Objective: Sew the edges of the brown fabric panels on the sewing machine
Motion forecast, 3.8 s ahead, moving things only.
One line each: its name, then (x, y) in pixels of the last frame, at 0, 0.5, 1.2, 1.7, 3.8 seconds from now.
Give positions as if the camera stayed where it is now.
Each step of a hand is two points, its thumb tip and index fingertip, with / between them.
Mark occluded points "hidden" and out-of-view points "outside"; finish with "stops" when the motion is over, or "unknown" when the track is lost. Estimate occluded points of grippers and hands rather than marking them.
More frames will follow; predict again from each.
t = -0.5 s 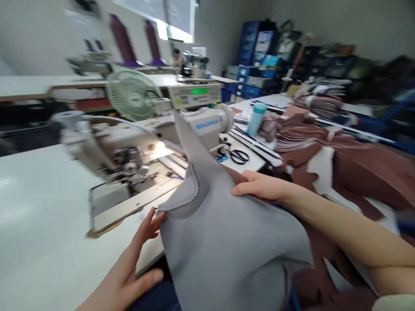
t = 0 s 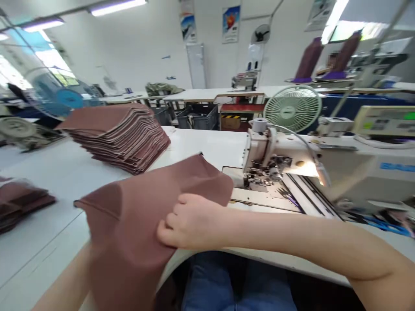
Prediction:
soft brown fabric piece with grey backing: (146, 216) (189, 213) (197, 218) (193, 220) (223, 234)
stiff brown panel with white back and black strip: (101, 118) (101, 118) (101, 118) (101, 118) (125, 243)
right hand: (174, 227)/(172, 235) (222, 220)/(206, 209) (234, 223)/(218, 213) (231, 225)/(218, 217) (241, 229)/(226, 220)

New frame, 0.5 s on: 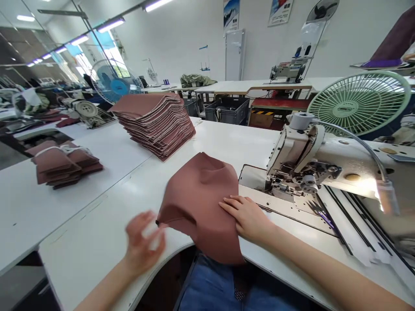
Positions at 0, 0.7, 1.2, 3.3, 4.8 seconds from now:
soft brown fabric piece with grey backing: (202, 203) (209, 209) (204, 210) (233, 233) (255, 248)
stiff brown panel with white back and black strip: (139, 103) (139, 103) (139, 103) (145, 214) (183, 213)
left hand: (163, 225)/(161, 208) (187, 241)/(201, 251) (240, 169)/(236, 169) (238, 180)/(237, 181) (258, 185)/(260, 190)
right hand: (234, 219)/(219, 203) (247, 225)/(230, 210) (243, 226)/(230, 214) (254, 234)/(238, 220) (265, 212)/(261, 193)

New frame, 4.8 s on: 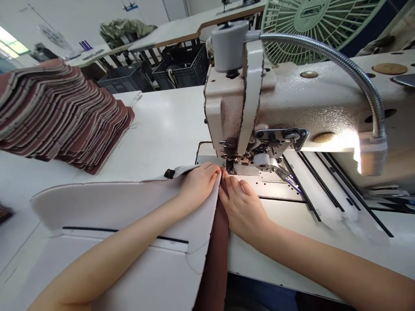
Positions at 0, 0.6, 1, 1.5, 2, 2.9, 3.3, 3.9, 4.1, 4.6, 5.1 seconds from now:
soft brown fabric piece with grey backing: (217, 259) (225, 279) (225, 281) (225, 291) (222, 278) (220, 275) (223, 279) (225, 280) (224, 287) (224, 285) (230, 260)
stiff brown panel with white back and black strip: (126, 246) (135, 255) (135, 253) (138, 250) (136, 243) (136, 239) (141, 236) (141, 238) (142, 236) (139, 238) (143, 235)
left hand: (213, 172)/(218, 177) (218, 167)/(222, 170) (216, 178)/(228, 170) (218, 173)/(226, 169) (219, 175)/(227, 169) (220, 174)/(228, 169) (224, 175)/(232, 172) (224, 174)/(231, 173) (225, 172)/(232, 172) (224, 180)/(233, 173) (222, 180)/(231, 175)
right hand: (227, 203)/(220, 181) (226, 223)/(218, 206) (222, 240)/(211, 211) (218, 244)/(209, 228) (215, 245)/(207, 227) (212, 244)/(206, 224) (216, 246)/(210, 222) (217, 243)/(212, 224) (217, 241)/(212, 225) (218, 243)/(211, 228) (224, 239)/(216, 224)

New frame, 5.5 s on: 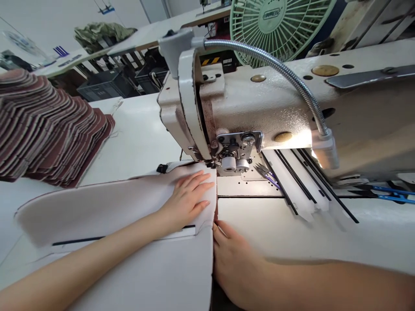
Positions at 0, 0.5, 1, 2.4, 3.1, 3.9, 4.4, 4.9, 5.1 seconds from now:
soft brown fabric piece with grey backing: (216, 212) (209, 292) (206, 278) (210, 241) (207, 218) (209, 201) (153, 111) (148, 115) (146, 119)
stiff brown panel with white back and black strip: (124, 246) (133, 231) (129, 221) (125, 192) (126, 176) (127, 165) (131, 168) (131, 181) (135, 186)
left hand: (205, 199)/(214, 186) (198, 252)/(219, 216) (183, 269)/(212, 214) (187, 223)/(215, 205) (192, 205)/(211, 197) (189, 193)/(205, 188) (200, 181)/(202, 186) stops
right hand: (214, 270)/(203, 252) (210, 257)/(202, 235) (209, 256)/(200, 236) (221, 264)/(203, 218) (225, 230)/(208, 208) (224, 206)/(209, 190) (216, 195)/(207, 187) (216, 195)/(207, 188) (213, 192)/(207, 186)

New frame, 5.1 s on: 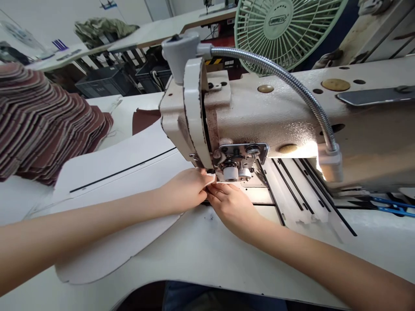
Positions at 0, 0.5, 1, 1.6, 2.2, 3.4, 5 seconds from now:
soft brown fabric piece with grey backing: (145, 121) (140, 123) (133, 127) (122, 131) (118, 136) (81, 182) (157, 190)
stiff brown panel with white back and black strip: (131, 190) (133, 190) (138, 184) (144, 178) (158, 174) (85, 283) (120, 263)
left hand: (198, 187)/(203, 194) (198, 189)/(204, 194) (201, 188)/(208, 189) (205, 182)/(212, 180) (210, 181)/(210, 183) (123, 281)/(145, 253) (199, 209)/(216, 199)
right hand: (212, 198)/(205, 191) (215, 195)/(211, 198) (226, 191)/(215, 188) (222, 188)/(214, 182) (217, 195)/(212, 185) (214, 201)/(204, 196) (243, 196)/(240, 189)

